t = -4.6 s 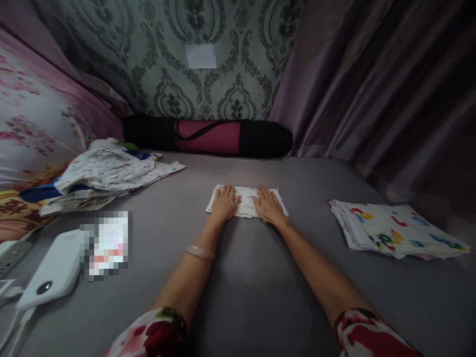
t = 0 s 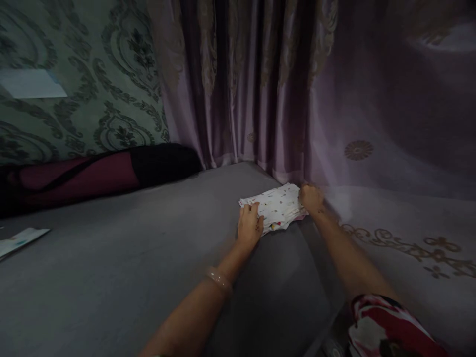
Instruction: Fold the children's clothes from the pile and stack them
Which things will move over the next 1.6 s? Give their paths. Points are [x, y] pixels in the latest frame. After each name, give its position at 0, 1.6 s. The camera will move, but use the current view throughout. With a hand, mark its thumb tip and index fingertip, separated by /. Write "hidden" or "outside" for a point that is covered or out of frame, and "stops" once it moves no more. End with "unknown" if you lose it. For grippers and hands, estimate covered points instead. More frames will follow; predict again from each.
left hand: [262, 217]/[260, 204] outside
right hand: [302, 190]/[301, 189] [210, 230]/[206, 226]

